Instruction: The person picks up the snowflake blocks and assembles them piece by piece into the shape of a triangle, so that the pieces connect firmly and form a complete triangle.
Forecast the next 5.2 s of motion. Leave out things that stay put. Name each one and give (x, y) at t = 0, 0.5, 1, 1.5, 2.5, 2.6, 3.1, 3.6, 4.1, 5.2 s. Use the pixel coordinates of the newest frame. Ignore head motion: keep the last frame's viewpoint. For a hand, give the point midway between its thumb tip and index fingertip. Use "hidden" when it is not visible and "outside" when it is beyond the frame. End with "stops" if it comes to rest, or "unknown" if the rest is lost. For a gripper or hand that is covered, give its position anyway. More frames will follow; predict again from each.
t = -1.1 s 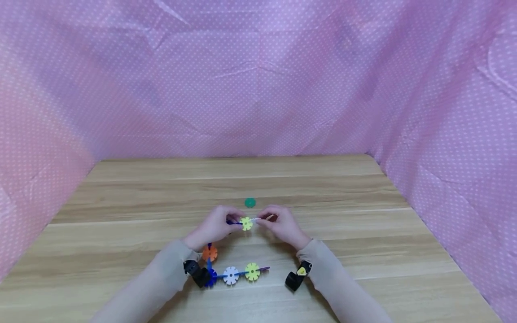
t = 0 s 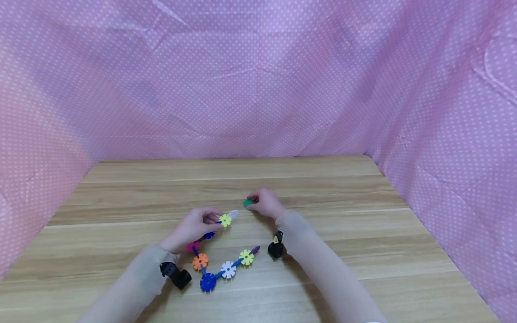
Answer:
green snowflake block: (248, 204) (251, 207) (256, 220) (264, 209) (257, 214) (257, 214) (258, 215) (257, 213) (246, 213) (250, 215)
multicolored chain of connected snowflake blocks: (200, 261) (199, 262) (208, 255) (241, 263) (251, 272) (251, 272) (246, 272) (247, 269) (253, 267) (255, 271)
left hand: (219, 223) (216, 221) (215, 214) (232, 226) (251, 226) (251, 226) (252, 226) (252, 223) (236, 221) (246, 216)
right hand: (243, 205) (250, 209) (253, 224) (260, 211) (257, 214) (257, 214) (257, 215) (256, 211) (259, 223) (250, 226)

